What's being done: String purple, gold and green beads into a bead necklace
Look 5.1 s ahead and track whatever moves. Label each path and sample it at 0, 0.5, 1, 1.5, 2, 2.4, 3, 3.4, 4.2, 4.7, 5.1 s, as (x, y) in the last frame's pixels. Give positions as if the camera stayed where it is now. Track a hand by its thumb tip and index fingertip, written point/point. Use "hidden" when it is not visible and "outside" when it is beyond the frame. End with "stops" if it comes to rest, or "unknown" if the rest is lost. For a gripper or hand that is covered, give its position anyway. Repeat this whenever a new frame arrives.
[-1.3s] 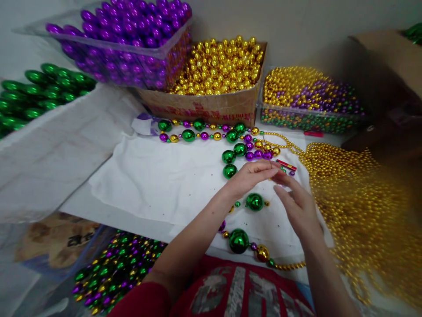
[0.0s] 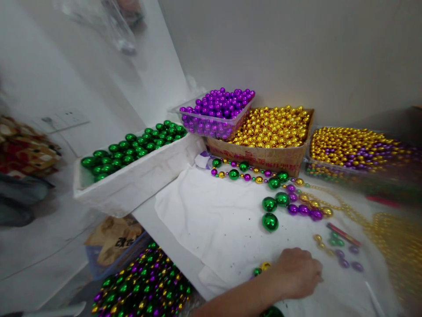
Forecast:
medium purple bead: (293, 210) (293, 210) (298, 213) (305, 217) (296, 213) (297, 218) (298, 218) (299, 219) (308, 230) (304, 225) (311, 237)
long thin beading needle: hidden (409, 309) (374, 289) (347, 273) (334, 276) (336, 261) (336, 261) (336, 271) (338, 277) (330, 262) (346, 257)
left hand: (322, 283)/(321, 286) (311, 249)/(314, 249) (300, 209)/(308, 208) (303, 217)/(305, 212) (291, 211)/(294, 209) (295, 215)/(299, 209) (297, 216)/(299, 214) (299, 219)/(303, 212) (311, 234)/(309, 218) (308, 228)/(308, 222) (310, 232)/(313, 235)

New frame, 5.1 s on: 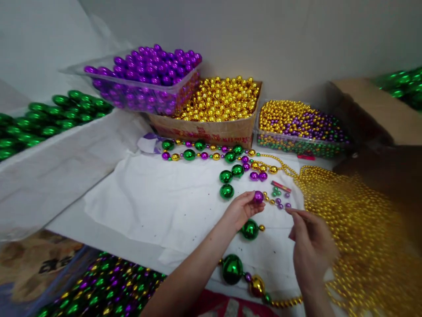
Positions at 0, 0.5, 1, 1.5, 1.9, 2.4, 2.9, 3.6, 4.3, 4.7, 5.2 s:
medium purple bead: (258, 197) (258, 200) (257, 197) (255, 196) (267, 208) (281, 247) stops
long thin beading needle: (276, 204) (269, 204) (269, 202) (261, 200) (272, 215) (279, 213) (296, 216) (299, 220) (297, 219) stops
left hand: (255, 194)/(258, 195) (254, 194)/(260, 196) (255, 194)/(257, 192) (253, 193)/(257, 193) (261, 190)/(270, 197) (272, 190)/(285, 194) (267, 196)/(272, 196) (274, 203)/(276, 202) (272, 202)/(275, 201) (273, 206)/(274, 205) (274, 210)/(273, 208)
right hand: (297, 217)/(294, 212) (283, 215)/(275, 208) (283, 215)/(274, 208) (272, 212)/(264, 205) (278, 227)/(278, 220) (282, 225)/(278, 225) (310, 234)/(301, 223) (310, 230)/(302, 227) (308, 231)/(301, 228) (309, 236)/(302, 232) unknown

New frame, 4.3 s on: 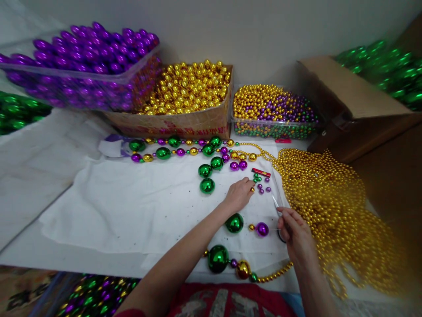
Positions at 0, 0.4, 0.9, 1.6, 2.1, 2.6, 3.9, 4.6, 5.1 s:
small green bead: hidden hidden hidden hidden (254, 176) (241, 176) (242, 176) (255, 191) (258, 195)
long thin beading needle: (274, 203) (273, 205) (273, 205) (273, 205) (275, 207) (255, 205) (255, 201) stops
left hand: (253, 191)/(255, 188) (254, 194)/(254, 193) (255, 197)/(254, 195) (256, 188)/(255, 185) (253, 180)/(255, 176) (239, 178)/(240, 176) (242, 181)/(239, 177) (249, 184)/(250, 187) (256, 190)/(254, 191)

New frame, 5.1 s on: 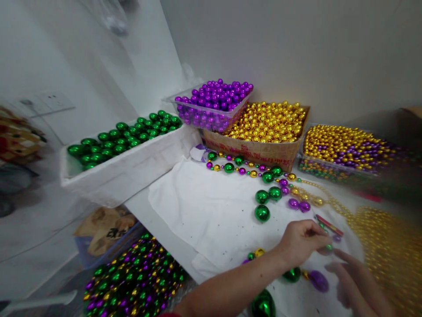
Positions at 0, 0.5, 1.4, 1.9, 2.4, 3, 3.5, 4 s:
small green bead: (328, 247) (332, 251) (333, 298) stops
medium gold bead: (295, 191) (295, 191) (295, 191) (300, 194) (307, 197) (319, 216) (313, 217) (322, 223)
long thin beading needle: (332, 252) (335, 255) (340, 254) (353, 263) (351, 259) (349, 260) (349, 262) (346, 261)
large green bead: (262, 196) (262, 196) (262, 196) (262, 191) (247, 185) stops
left hand: (338, 241)/(328, 240) (341, 244)/(331, 243) (331, 239)/(335, 238) (300, 193)/(304, 191) (307, 204)/(307, 194) (322, 218)/(320, 210) (309, 213)/(306, 209) (325, 233)/(321, 213)
right hand: (335, 264)/(332, 253) (333, 273)/(333, 256) (367, 281)/(357, 276) (368, 284)/(353, 277) (362, 279)/(347, 273) (359, 280)/(349, 274) (359, 281)/(347, 275) (357, 279)/(343, 274)

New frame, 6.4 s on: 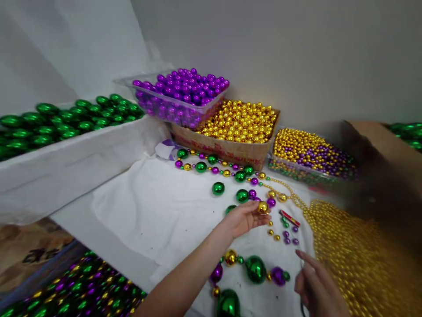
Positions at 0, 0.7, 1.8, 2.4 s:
medium gold bead: (263, 208) (260, 209) (278, 233) hidden
long thin beading needle: (288, 238) (288, 249) (285, 245) (282, 231)
left hand: (259, 204)/(264, 203) (256, 206)/(262, 207) (277, 228)/(278, 225) (289, 234)/(296, 237)
right hand: (304, 265)/(296, 255) (313, 286)/(302, 274) (292, 258)/(290, 257) (286, 260)/(283, 254)

